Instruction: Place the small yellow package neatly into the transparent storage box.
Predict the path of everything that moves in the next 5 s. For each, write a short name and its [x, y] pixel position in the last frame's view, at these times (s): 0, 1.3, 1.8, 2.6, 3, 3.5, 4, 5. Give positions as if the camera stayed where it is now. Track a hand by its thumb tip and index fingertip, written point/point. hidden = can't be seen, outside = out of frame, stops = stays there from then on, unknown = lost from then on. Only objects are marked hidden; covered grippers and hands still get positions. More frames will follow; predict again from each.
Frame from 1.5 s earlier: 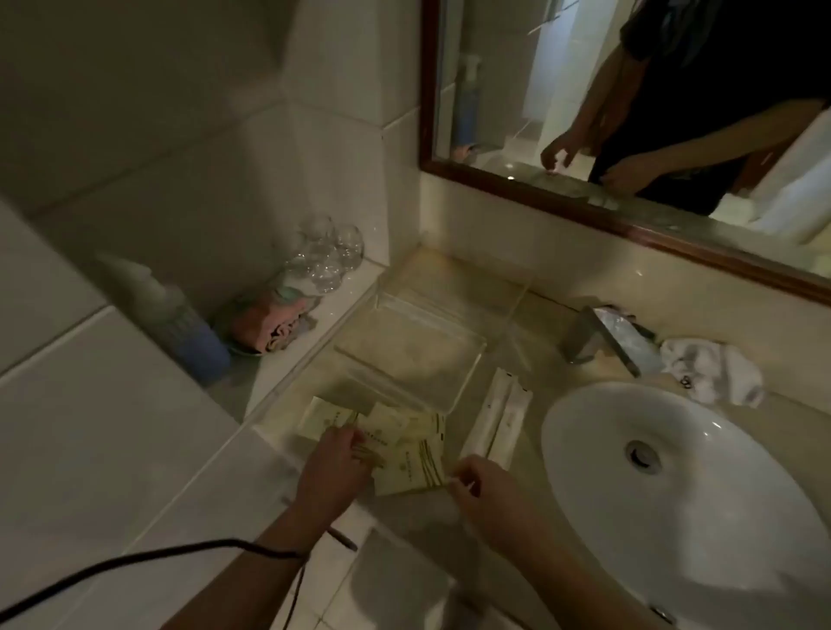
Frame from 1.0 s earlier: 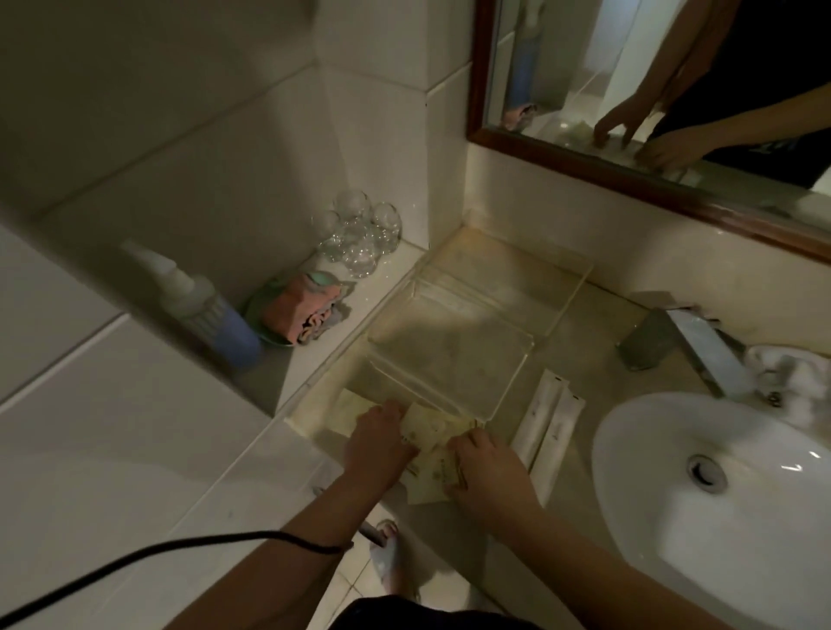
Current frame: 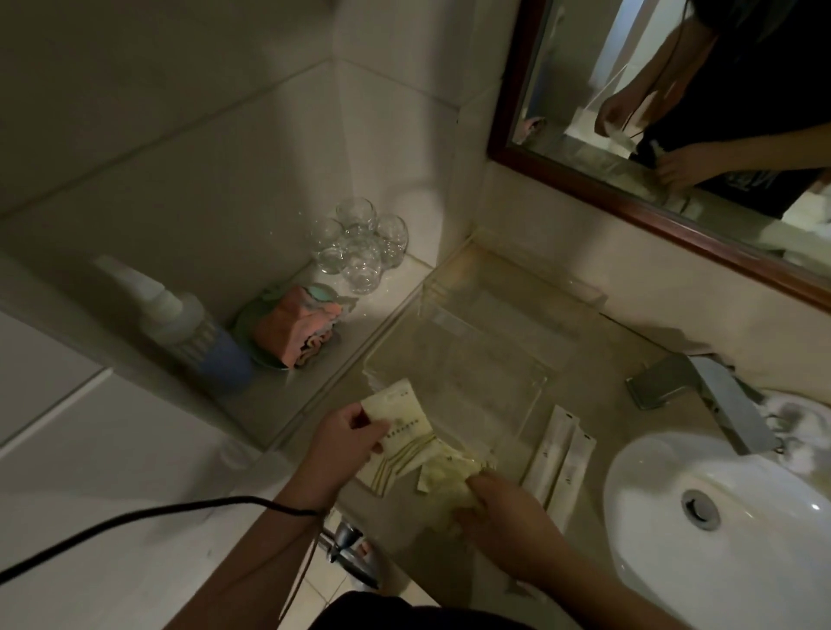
small yellow package: [396, 435] [412, 372] [410, 371] stops
small yellow package: [451, 478] [462, 412] stops
small yellow package: [368, 460] [368, 460] [368, 460] [373, 459] [379, 468] [371, 442] [424, 371] [436, 341]
small yellow package: [451, 544] [451, 544] [451, 544] [443, 468] [434, 489] [475, 467] [494, 387] [490, 363]
left hand: [386, 421]/[389, 416] [427, 408]/[424, 386] [418, 400]/[420, 387] [349, 462]/[346, 434] [375, 471]/[349, 426] [363, 435]/[354, 420] [403, 360]/[403, 357] [435, 375]/[435, 345]
right hand: [455, 508]/[461, 505] [470, 412]/[468, 387] [466, 411]/[464, 387] [444, 502]/[438, 454] [441, 505]/[439, 477] [480, 437]/[465, 439] [501, 386]/[495, 378] [467, 401]/[478, 366]

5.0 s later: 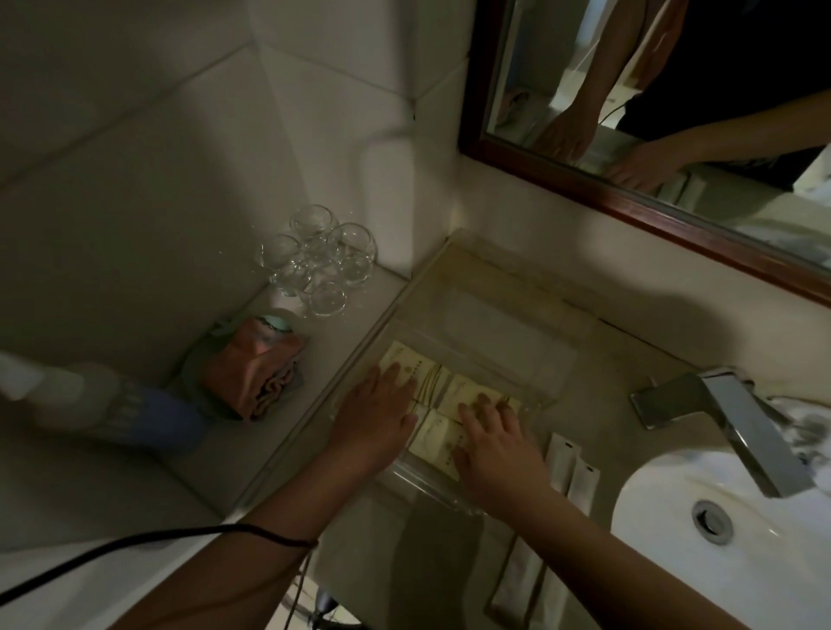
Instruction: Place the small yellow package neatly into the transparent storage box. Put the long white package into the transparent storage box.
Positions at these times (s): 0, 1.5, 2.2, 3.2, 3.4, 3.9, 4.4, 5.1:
small yellow package: [475, 400] [486, 434] [486, 434] [486, 434] [486, 434] hidden hidden hidden
long white package: [538, 526] [538, 526] [535, 533] [495, 476] [460, 453] [421, 392] [423, 390] [434, 387]
long white package: [569, 543] [569, 543] [579, 579] [566, 515] [535, 474] [477, 392] [461, 385] [453, 372]
left hand: [415, 410]/[413, 372] [527, 543]/[517, 546] [562, 568]/[543, 545] [536, 553]/[521, 518] [497, 514]/[480, 485] [439, 424]/[435, 413] [438, 413]/[437, 405] [449, 403]/[451, 403]
right hand: [452, 443]/[463, 397] [585, 537]/[600, 558] [582, 559]/[588, 553] [575, 520]/[577, 500] [544, 480]/[545, 459] [483, 398]/[484, 387] [475, 389]/[461, 377] [497, 368]/[480, 357]

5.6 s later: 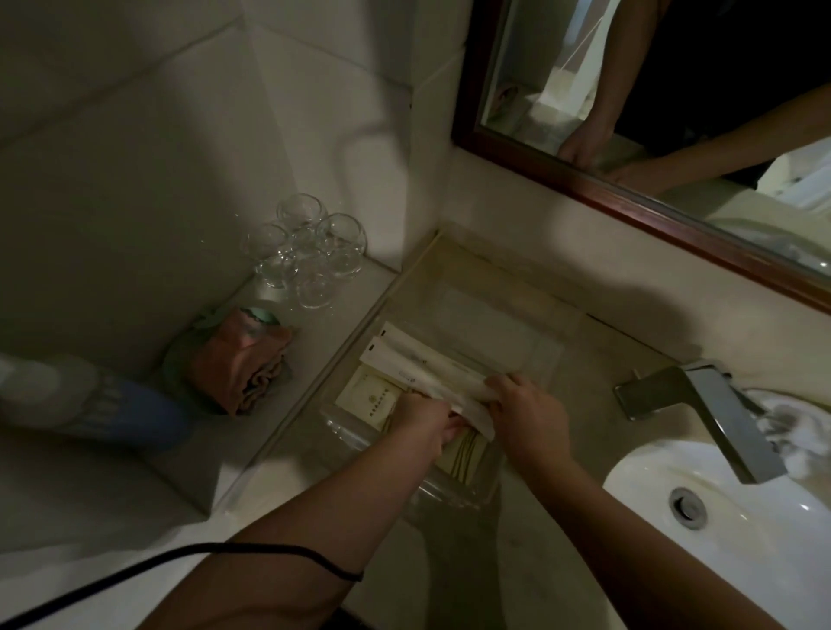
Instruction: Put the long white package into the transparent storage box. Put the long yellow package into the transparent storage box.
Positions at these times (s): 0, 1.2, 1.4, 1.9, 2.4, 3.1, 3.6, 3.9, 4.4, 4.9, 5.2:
long white package: [428, 384] [429, 385] [428, 380] [414, 361] stops
long white package: [443, 366] [444, 367] [443, 363] [435, 349] stops
long yellow package: hidden hidden hidden outside outside outside outside outside outside [454, 515] [418, 441]
long yellow package: hidden hidden hidden hidden outside outside outside outside outside [516, 504] [463, 419]
left hand: [453, 408]/[449, 400] [430, 386]/[432, 379] [433, 392]/[436, 382] [537, 472]/[539, 457] outside outside outside outside outside [400, 520]/[402, 519] [374, 431]/[373, 434]
right hand: [489, 398]/[487, 383] [499, 407]/[484, 387] [494, 420]/[483, 392] [598, 524]/[584, 489] outside outside outside outside outside [563, 567]/[549, 555] [506, 455]/[496, 441]

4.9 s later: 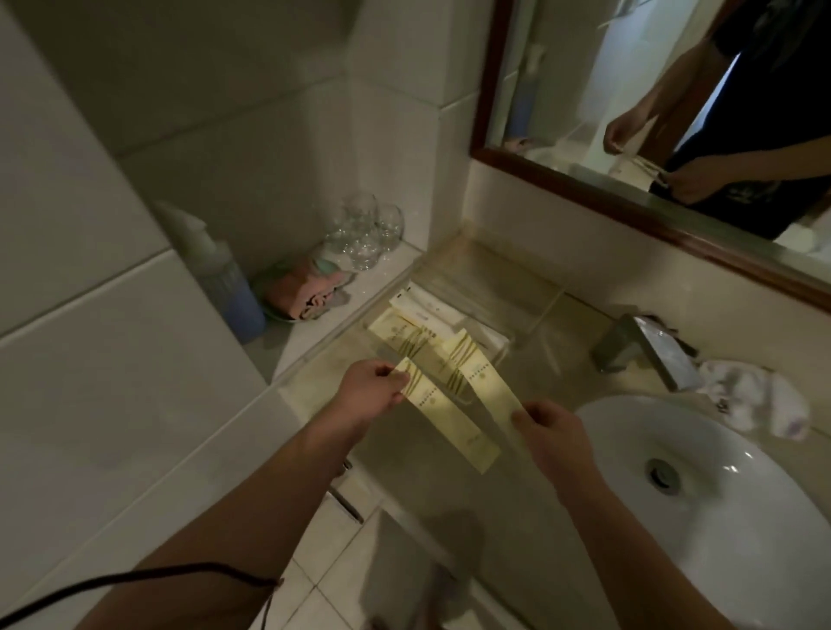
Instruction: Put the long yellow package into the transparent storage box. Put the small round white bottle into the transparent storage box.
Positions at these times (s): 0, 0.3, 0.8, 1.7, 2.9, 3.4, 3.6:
long yellow package: [447, 416] [425, 366] [415, 356] [422, 373] [412, 347] [412, 347] hidden
long yellow package: [491, 387] [460, 343] [430, 337] [428, 346] [425, 337] [425, 337] hidden
left hand: [405, 376]/[406, 379] [394, 325]/[393, 330] [373, 306]/[372, 312] [391, 339]/[395, 337] [474, 394]/[482, 382] outside outside
right hand: [516, 409]/[507, 404] [486, 352]/[481, 347] [444, 330]/[444, 328] [445, 325]/[440, 325] [587, 454]/[580, 439] outside outside

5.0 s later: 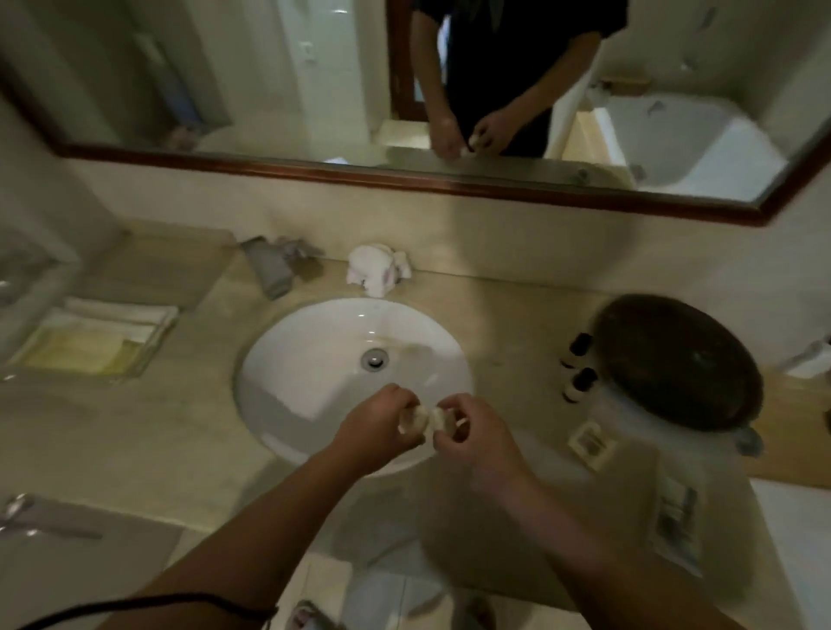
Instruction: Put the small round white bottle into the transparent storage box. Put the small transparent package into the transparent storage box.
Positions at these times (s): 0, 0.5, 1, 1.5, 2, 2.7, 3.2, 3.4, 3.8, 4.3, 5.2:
small round white bottle: [415, 420] [142, 415] [69, 382] [101, 358] [121, 364] [124, 364] [119, 365] stops
small round white bottle: [443, 420] [178, 406] [117, 358] [120, 337] [135, 347] [136, 348] [127, 342] stops
clear razor kit packet: [678, 516] [678, 516] [678, 516] [678, 516] [678, 516] [678, 516] [678, 516] [678, 516] [678, 516] [678, 516] [666, 495]
left hand: [426, 435]/[416, 410] [132, 436]/[123, 410] [63, 387]/[49, 373] [101, 352]/[79, 359] [112, 355]/[95, 363] [106, 360]/[97, 363] [93, 367]/[94, 361] [113, 363]/[116, 357] [230, 393]/[230, 394] [436, 434]/[430, 434] [598, 454]/[588, 432]
right hand: [433, 430]/[436, 412] [167, 398]/[145, 401] [92, 380]/[86, 351] [100, 346]/[102, 331] [114, 354]/[112, 345] [121, 344]/[117, 338] [121, 338]/[112, 328] [152, 341]/[153, 332] [372, 444]/[387, 436] [573, 505]/[591, 495] [659, 510]/[689, 502]

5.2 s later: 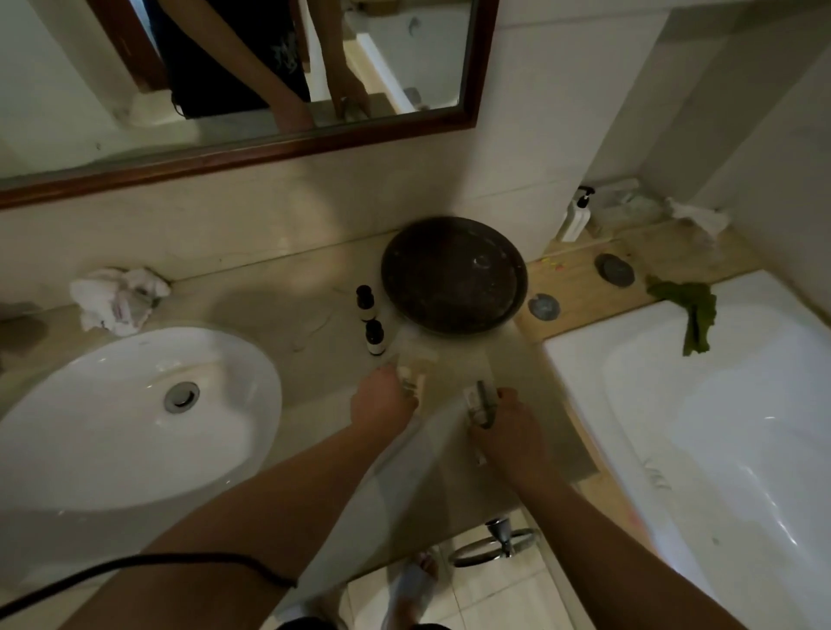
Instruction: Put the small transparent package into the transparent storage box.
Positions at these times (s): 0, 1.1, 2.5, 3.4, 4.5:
small clear cotton swab packet: [412, 381] outside outside outside outside
clear razor kit packet: [480, 401] outside outside outside outside
left hand: [412, 397]/[401, 379] outside outside outside outside
right hand: [472, 421]/[495, 400] outside outside outside outside

